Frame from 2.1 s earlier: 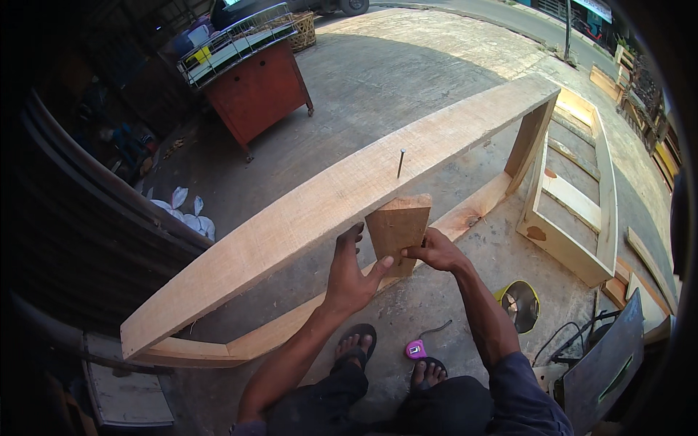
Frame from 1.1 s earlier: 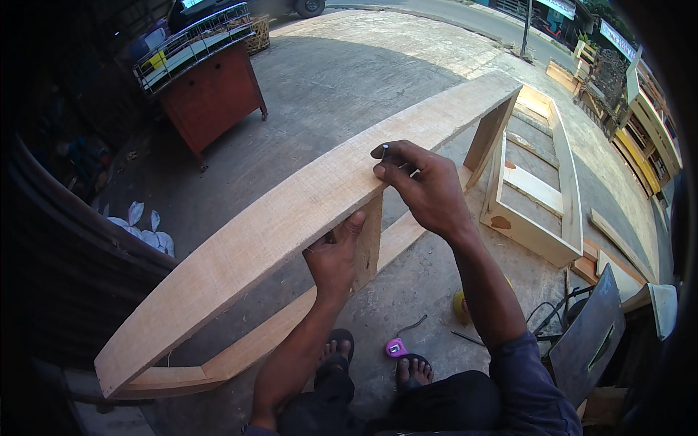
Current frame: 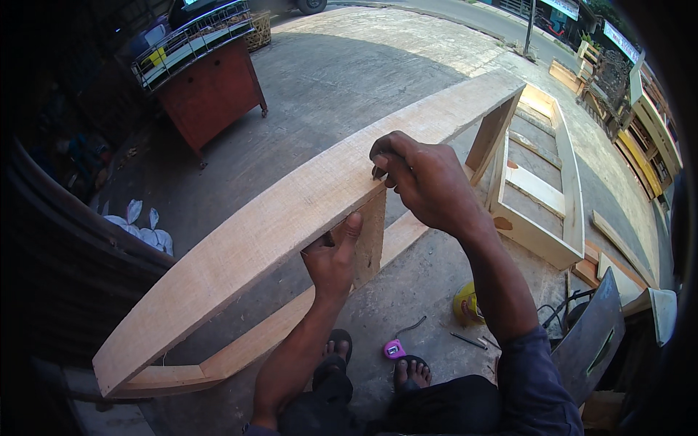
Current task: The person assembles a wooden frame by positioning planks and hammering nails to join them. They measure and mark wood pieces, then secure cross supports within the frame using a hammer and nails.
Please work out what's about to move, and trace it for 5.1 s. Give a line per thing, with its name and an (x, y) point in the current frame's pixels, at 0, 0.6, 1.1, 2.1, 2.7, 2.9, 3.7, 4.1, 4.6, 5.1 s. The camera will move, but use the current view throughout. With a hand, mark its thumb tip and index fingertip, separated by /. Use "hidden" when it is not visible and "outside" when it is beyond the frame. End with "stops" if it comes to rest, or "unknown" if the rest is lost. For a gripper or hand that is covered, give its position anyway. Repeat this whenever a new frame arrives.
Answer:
long steel nail: (377, 170) (375, 167) (374, 165) hidden hidden hidden hidden hidden (386, 286) (355, 137)
left hand: (353, 216)/(333, 203) (354, 218)/(330, 203) (328, 195)/(337, 197) (326, 203)/(309, 188) (352, 209)/(320, 193) (350, 207)/(319, 192) (356, 213)/(332, 210) (354, 217)/(330, 215) (379, 306)/(363, 277) (371, 164)/(353, 158)
right hand: (381, 159)/(380, 156) (370, 171)/(369, 162) (377, 169)/(375, 164) (380, 162)/(379, 161) (387, 162)/(386, 160) (387, 160)/(386, 159) (387, 167)/(385, 163) (388, 168)/(387, 164) (406, 308)/(396, 279) (455, 390)/(478, 378)

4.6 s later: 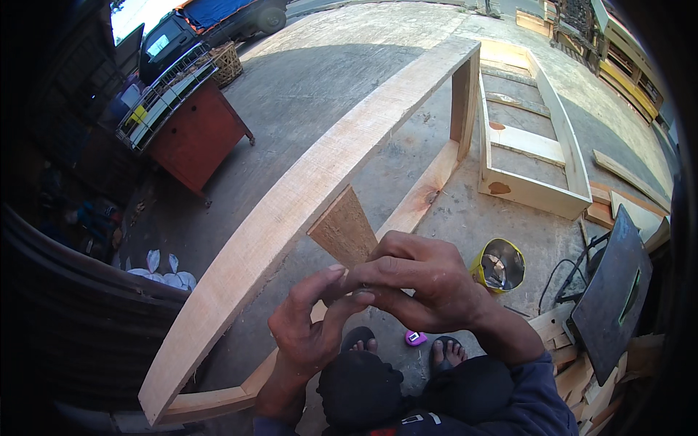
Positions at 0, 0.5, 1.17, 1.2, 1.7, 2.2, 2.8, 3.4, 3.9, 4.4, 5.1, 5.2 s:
long steel nail: (345, 278) (301, 154) (319, 168) (320, 168) (326, 164) (325, 175) stops
claw hammer with wooden handle: hidden hidden (509, 359) (506, 352) (355, 120) (403, 114) (437, 151) (392, 161) (335, 53) (345, 117) (355, 146) (336, 90)
left hand: (356, 296)/(329, 273) (319, 173)/(307, 172) (332, 174)/(327, 178) (332, 175)/(327, 178) (336, 172)/(330, 172) (349, 199)/(326, 174) (349, 216)/(326, 208) (334, 210)/(313, 199) (341, 210)/(317, 199) stops
right hand: (366, 294)/(350, 269) (488, 365)/(509, 348) (489, 382)/(503, 374) (489, 377)/(502, 368) (435, 181)/(401, 127) (446, 168)/(438, 122) (464, 202)/(467, 165) (442, 202)/(434, 159) (409, 122)/(394, 69) (420, 127)/(406, 80) (421, 171)/(403, 125) (420, 138)/(402, 88)

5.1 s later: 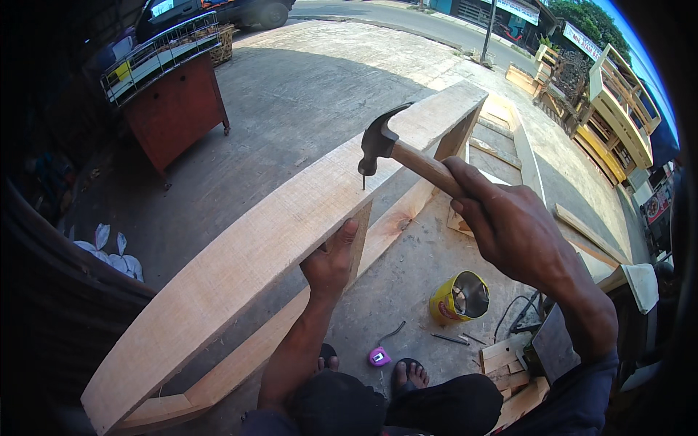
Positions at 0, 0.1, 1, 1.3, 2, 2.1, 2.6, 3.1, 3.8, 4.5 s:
short wooden cross support plank: (359, 242) (359, 241) (364, 233) (365, 233) (363, 228) (363, 228) (355, 240) (355, 247) (347, 243) (347, 243)
claw hammer with wooden handle: (417, 161) (435, 105) (413, 167) (413, 172) (495, 113) (492, 130) (435, 266) (410, 354) stops
left hand: (352, 224)/(321, 205) (352, 224)/(320, 205) (354, 224)/(324, 205) (356, 225)/(329, 206) (357, 229)/(322, 207) (357, 228)/(323, 208) (339, 225)/(306, 210) (296, 221)/(286, 212) (320, 276)/(310, 269) (394, 332)/(420, 314)
right hand: (467, 199)/(456, 155) (491, 173)/(480, 126) (471, 194)/(463, 152) (464, 204)/(455, 166) (476, 188)/(479, 144) (476, 199)/(475, 157) (441, 294)/(444, 275) (449, 311)/(451, 307) (461, 298)/(464, 297) (409, 323)/(416, 310)

